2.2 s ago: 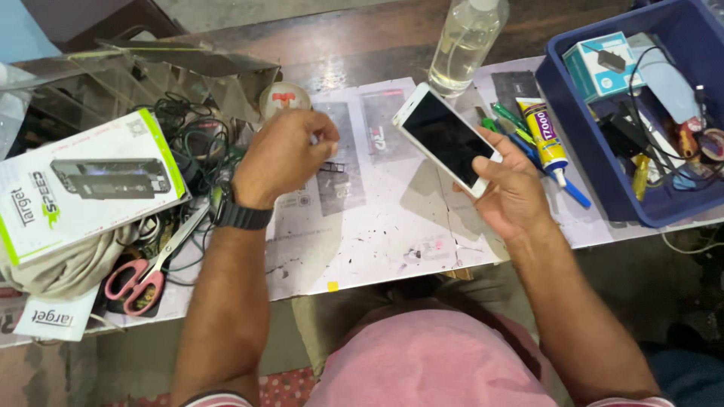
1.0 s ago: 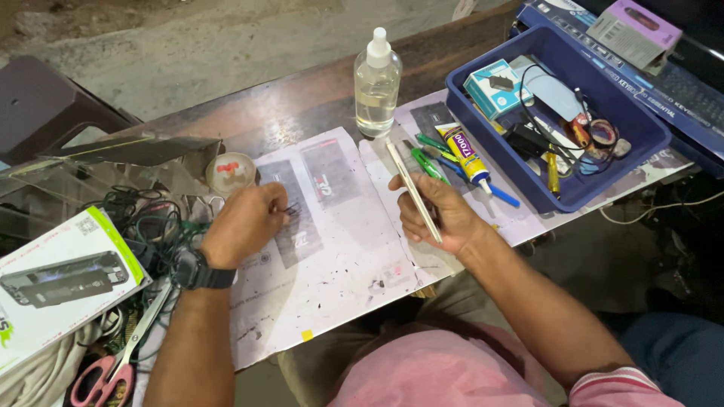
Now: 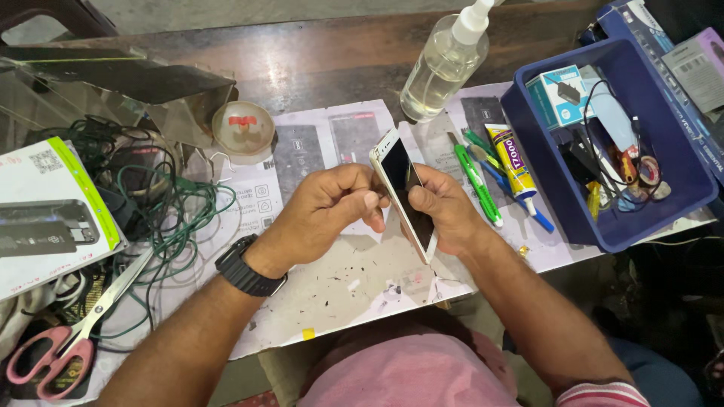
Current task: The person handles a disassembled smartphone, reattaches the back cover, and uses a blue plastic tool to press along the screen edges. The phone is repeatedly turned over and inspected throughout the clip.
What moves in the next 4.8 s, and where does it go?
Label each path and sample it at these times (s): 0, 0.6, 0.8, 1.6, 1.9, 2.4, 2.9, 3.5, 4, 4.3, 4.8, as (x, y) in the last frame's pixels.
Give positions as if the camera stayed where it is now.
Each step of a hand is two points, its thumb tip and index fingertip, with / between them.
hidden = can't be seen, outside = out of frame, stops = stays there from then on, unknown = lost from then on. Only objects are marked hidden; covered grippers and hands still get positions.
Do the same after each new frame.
left hand: (373, 197)/(356, 212) (370, 196)/(361, 210) (368, 197)/(364, 209) (368, 199)/(357, 213) (368, 198)/(357, 212) (367, 199)/(354, 213) (365, 192)/(350, 206) (367, 189)/(356, 203) (336, 180)/(345, 147) (356, 190)/(365, 178) (357, 173)/(370, 184)
right hand: (422, 192)/(395, 188) (405, 195)/(398, 181) (401, 198)/(400, 182) (400, 200)/(399, 184) (399, 201)/(399, 182) (399, 200)/(398, 182) (394, 202)/(394, 183) (395, 199)/(395, 181) (409, 182)/(401, 171) (406, 185)/(398, 175) (421, 178)/(402, 167)

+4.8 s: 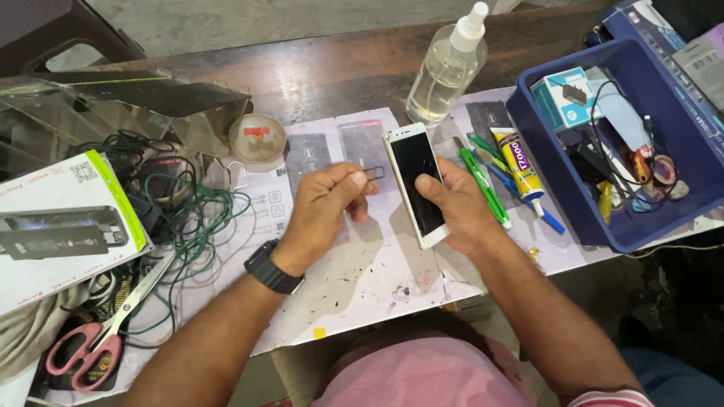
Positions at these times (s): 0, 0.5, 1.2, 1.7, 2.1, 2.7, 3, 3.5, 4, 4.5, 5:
white and gold smartphone: (419, 185) (413, 191) (411, 191) (408, 189) (408, 188) (408, 188) (407, 188) (405, 193) (405, 191) (403, 193) (409, 193)
left hand: (361, 175)/(374, 185) (360, 179)/(374, 190) (361, 180)/(375, 197) (364, 180)/(377, 198) (364, 179)/(376, 201) (368, 183)/(369, 204) (369, 182)/(368, 203) (368, 186)/(366, 207) (366, 185)/(359, 209) (369, 187)/(354, 209) (354, 184)/(368, 152)
right hand: (423, 179)/(406, 169) (418, 186)/(400, 176) (419, 185)/(398, 176) (410, 190)/(403, 179) (412, 190)/(406, 178) (410, 190)/(406, 178) (409, 191)/(406, 178) (411, 192)/(398, 178) (406, 195)/(402, 178) (402, 198)/(397, 180) (413, 188)/(396, 172)

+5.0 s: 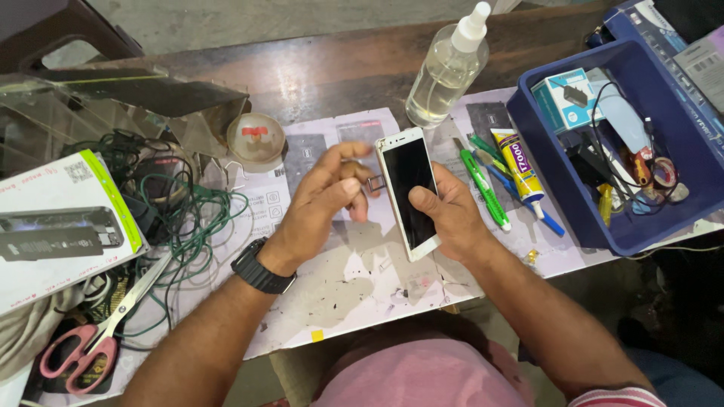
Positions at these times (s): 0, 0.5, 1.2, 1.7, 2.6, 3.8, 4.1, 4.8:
white and gold smartphone: (409, 193) (406, 200) (403, 205) (400, 208) (401, 207) (373, 188) (381, 181) (367, 173)
left hand: (354, 185)/(368, 153) (366, 201)/(373, 137) (369, 202)/(373, 143) (373, 198)/(370, 153) (377, 204)/(370, 153) (357, 181)/(363, 166) (350, 178)/(363, 161) (342, 162)/(347, 162)
right hand: (414, 189)/(397, 172) (414, 196)/(392, 183) (418, 193)/(386, 192) (410, 198)/(385, 196) (413, 191)/(387, 192) (384, 216)/(393, 210) (400, 197)/(395, 196) (391, 222)/(393, 185)

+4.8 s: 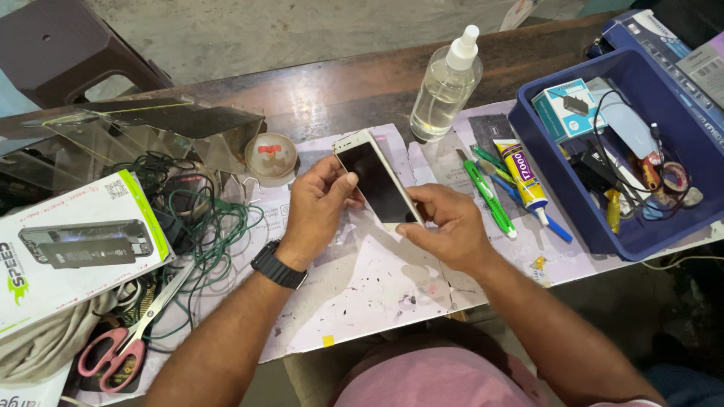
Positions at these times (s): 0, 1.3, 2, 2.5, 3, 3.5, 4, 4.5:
left hand: (355, 174)/(359, 174) (369, 225)/(370, 148) (360, 212)/(363, 153) (361, 213)/(366, 155) (360, 216)/(366, 159) (349, 204)/(363, 180) (312, 169)/(357, 166) (316, 169)/(361, 171)
right hand: (401, 229)/(402, 194) (389, 243)/(409, 181) (390, 237)/(434, 167) (392, 237)/(430, 171) (393, 240)/(428, 176) (394, 239)/(429, 177) stops

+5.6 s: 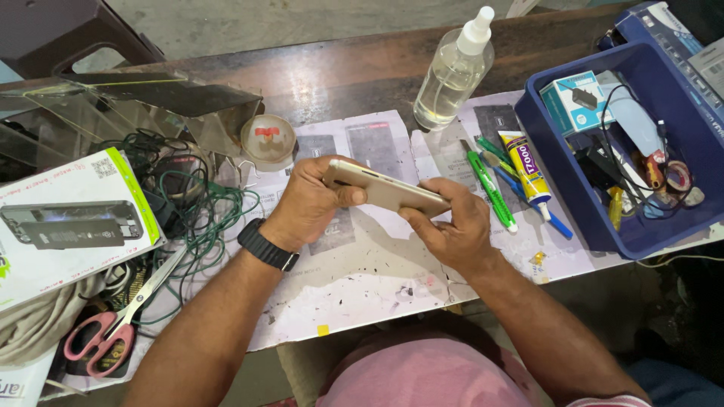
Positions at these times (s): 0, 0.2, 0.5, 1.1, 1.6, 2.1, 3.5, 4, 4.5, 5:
white and gold smartphone: (387, 189) (387, 192) (385, 194) (390, 185) (391, 183) (393, 184) (405, 209) (402, 205) (392, 188) (385, 177)
left hand: (362, 198)/(367, 173) (364, 203)/(368, 180) (367, 208)/(370, 183) (362, 176)/(371, 152) (345, 159)/(366, 150) (342, 158)/(368, 148) (395, 213)/(394, 191) (395, 212)/(393, 190) (393, 202)/(348, 126) (357, 179)/(356, 128)
right hand: (402, 211)/(430, 184) (403, 212)/(428, 193) (405, 212)/(426, 195) (409, 205)/(426, 191) (409, 205)/(425, 191) (409, 204)/(426, 189) (407, 205)/(407, 188) (406, 203)/(407, 189) (406, 212)/(412, 196) (392, 226)/(417, 168)

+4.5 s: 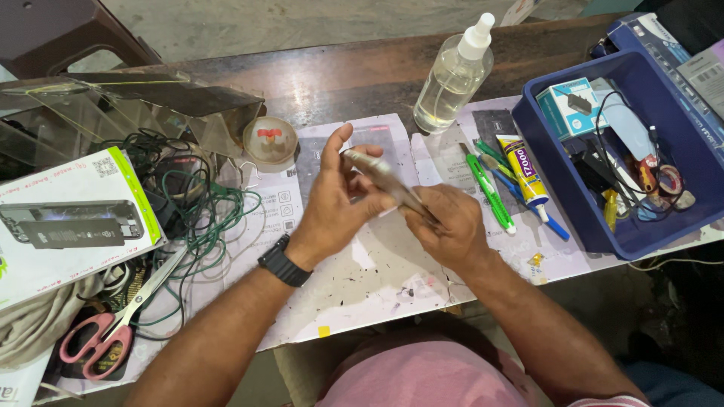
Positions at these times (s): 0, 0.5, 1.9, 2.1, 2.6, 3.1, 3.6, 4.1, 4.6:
left hand: (393, 202)/(349, 125) (357, 179)/(356, 128) (351, 164)/(350, 138) (351, 163)/(354, 139) (354, 164)/(356, 142) (355, 163)/(358, 144) (358, 165)/(364, 147) (361, 169)/(364, 146) (359, 171)/(358, 143)
right hand: (405, 212)/(412, 196) (392, 226)/(418, 168) (419, 219)/(409, 178) (416, 221)/(406, 182) (417, 221)/(407, 184) (416, 222)/(406, 186) (417, 222)/(406, 187) (423, 224)/(406, 192) (419, 222)/(408, 201)

